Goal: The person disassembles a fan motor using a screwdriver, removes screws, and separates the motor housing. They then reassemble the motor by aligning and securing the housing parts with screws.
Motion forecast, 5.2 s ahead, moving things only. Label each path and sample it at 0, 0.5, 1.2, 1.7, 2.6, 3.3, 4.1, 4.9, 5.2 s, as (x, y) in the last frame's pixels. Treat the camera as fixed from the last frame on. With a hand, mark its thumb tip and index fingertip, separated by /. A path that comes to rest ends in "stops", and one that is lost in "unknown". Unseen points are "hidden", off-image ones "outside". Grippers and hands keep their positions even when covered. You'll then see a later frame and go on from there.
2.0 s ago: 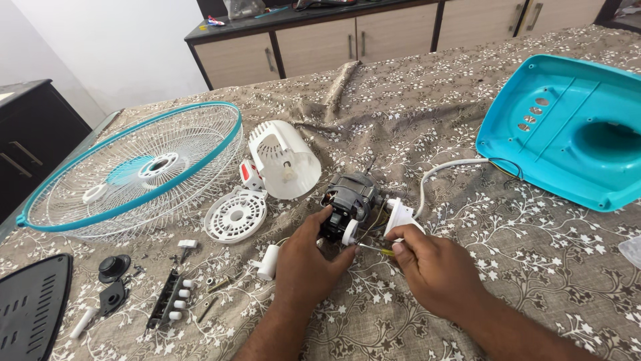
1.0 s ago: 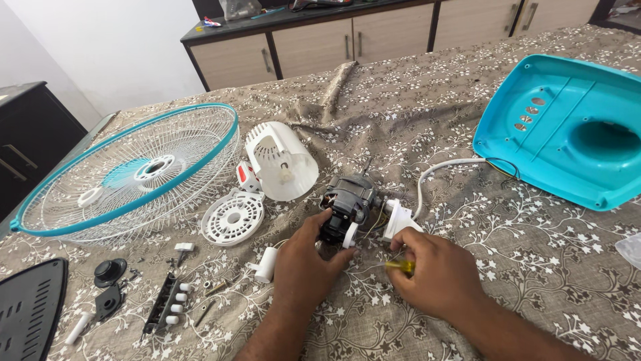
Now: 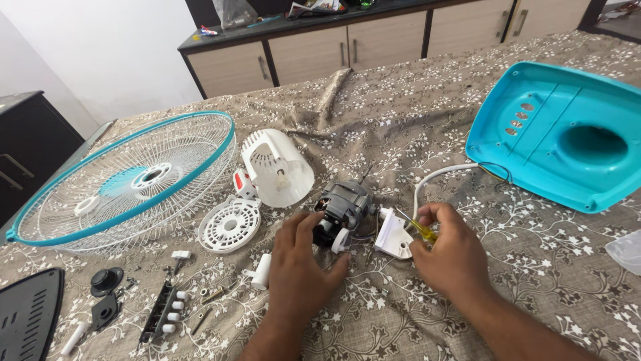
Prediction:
yellow-handled screwdriver: (419, 228) (422, 209) (404, 223) (367, 276) (438, 208) (432, 195) (436, 190) (411, 204) (412, 207)
left hand: (344, 258)/(316, 214) (341, 255)/(322, 212) (349, 256)/(330, 220) (349, 257)/(328, 221) (350, 258)/(328, 224) (349, 256)/(327, 222) (387, 294)/(383, 291) (273, 231)/(269, 230) (281, 231)/(274, 231)
right hand: (418, 242)/(426, 217) (407, 223)/(421, 212) (391, 247)/(411, 209) (372, 285)/(383, 269) (416, 214)/(428, 220) (419, 207)/(411, 207) (438, 197)/(428, 219) (411, 214)/(400, 231) (410, 216)/(399, 233)

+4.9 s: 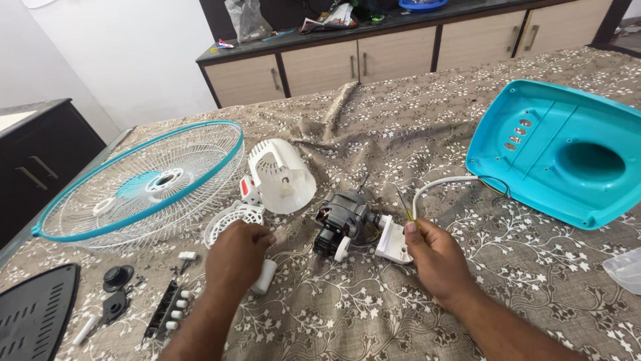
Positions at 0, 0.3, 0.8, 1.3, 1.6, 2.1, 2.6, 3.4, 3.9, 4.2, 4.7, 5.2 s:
yellow-handled screwdriver: (410, 215) (410, 217) (404, 215) (322, 329) (260, 296) (261, 297) (258, 303) (264, 296) (276, 303) (274, 302) (272, 301) (264, 309)
grey fan motor with white bracket and cord: (343, 218) (343, 218) (343, 218) (343, 218) (343, 218) (355, 223) (350, 219) (389, 220) (383, 221) (389, 216) (399, 221) (385, 219)
left hand: (274, 236)/(270, 235) (282, 236)/(275, 236) (260, 246)/(257, 239) (314, 335)/(314, 321) (247, 313)/(247, 312) (245, 313)/(244, 311) (243, 314)/(242, 314) (249, 310)/(246, 309) (265, 321)/(258, 310) (262, 321)/(254, 309) (262, 313)/(250, 304) (146, 336)/(135, 335)
right hand: (409, 224)/(398, 240) (408, 226)/(397, 243) (410, 231)/(399, 237) (337, 343)/(325, 315) (352, 267)/(368, 202) (418, 204)/(410, 187) (354, 268)/(349, 233) (420, 201)/(421, 190) (370, 260)/(385, 192) (374, 245)/(391, 191) (388, 255)/(395, 191) (372, 260)/(380, 232)

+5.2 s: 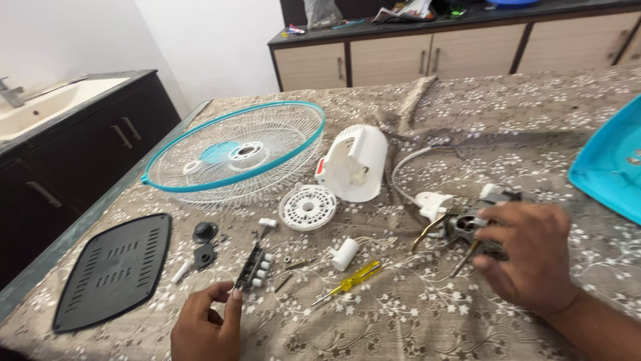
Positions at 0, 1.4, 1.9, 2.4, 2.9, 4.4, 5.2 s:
left hand: (241, 290)/(230, 287) (249, 233)/(247, 234) (253, 283)/(255, 284) (351, 327)/(351, 327) (433, 338)/(433, 356) (469, 229)/(455, 204) (472, 229)/(448, 199)
right hand: (475, 259)/(482, 234) (344, 287)/(355, 275) (340, 302)/(338, 270) (383, 332)/(384, 321) (460, 349)/(465, 330) (469, 242)/(489, 192) (472, 241)/(490, 192)

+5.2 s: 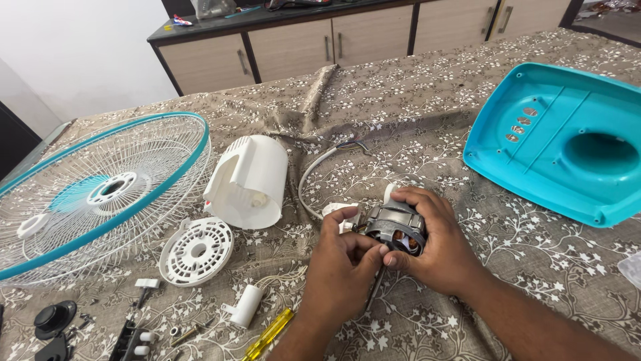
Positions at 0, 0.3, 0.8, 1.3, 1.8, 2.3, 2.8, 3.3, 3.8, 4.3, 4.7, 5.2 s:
left hand: (382, 248)/(353, 214) (383, 252)/(352, 210) (387, 259)/(379, 223) (390, 258)/(379, 259) (388, 255)/(382, 256) (388, 258)/(380, 263) (387, 253)/(383, 258) (393, 259)/(377, 252) (392, 259)/(377, 253) (390, 257)/(376, 249) stops
right hand: (383, 265)/(396, 196) (384, 263)/(397, 197) (410, 239)/(398, 199) (419, 235)/(398, 201) stops

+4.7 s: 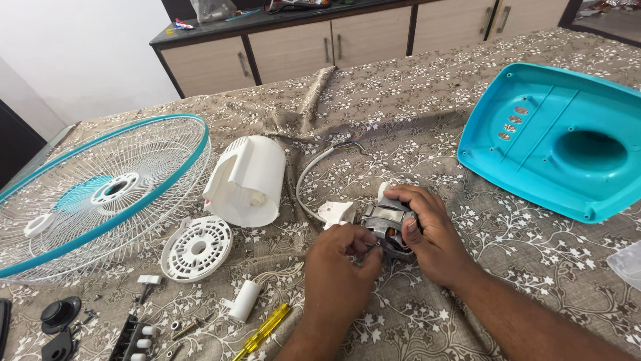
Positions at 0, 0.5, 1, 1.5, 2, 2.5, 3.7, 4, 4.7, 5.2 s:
grey fan motor with white bracket and cord: (388, 224) (388, 223) (389, 224) (388, 225) (389, 226) (387, 225) (392, 229) (394, 232) stops
left hand: (380, 249)/(370, 243) (382, 248)/(368, 245) (385, 254)/(368, 247) (379, 252)/(369, 246) (379, 244)/(372, 252) (383, 250)/(370, 251) (386, 248)/(374, 258) stops
right hand: (407, 224)/(389, 197) (406, 224)/(388, 196) (406, 223)/(388, 197) (406, 223)/(388, 198) (406, 223)/(388, 198) (405, 222)/(388, 198) (404, 225)/(391, 197) (400, 233)/(397, 198) (400, 243)/(406, 206) (401, 240)/(405, 204)

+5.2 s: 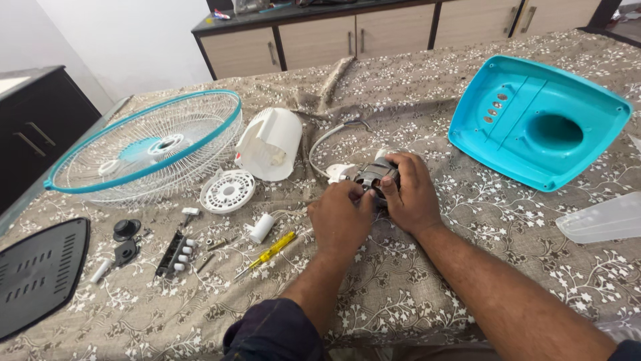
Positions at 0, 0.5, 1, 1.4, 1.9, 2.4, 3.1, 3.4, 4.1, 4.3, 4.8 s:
left hand: (371, 195)/(360, 198) (367, 189)/(360, 195) (367, 189)/(360, 193) (365, 188)/(359, 193) (369, 193)/(363, 196) (359, 192)/(355, 200) (237, 229)/(236, 224) (159, 257)/(156, 252) (139, 280)/(128, 276) (148, 266)/(140, 261) (286, 248)/(270, 215)
right hand: (381, 179)/(390, 158) (381, 178)/(389, 158) (383, 176)/(391, 158) (383, 177)/(391, 159) (382, 177)/(390, 158) (382, 176)/(390, 160) (387, 174)/(389, 160) (385, 173)/(387, 158) (385, 179)/(390, 158) (397, 170)/(406, 148) (370, 201)/(391, 154)

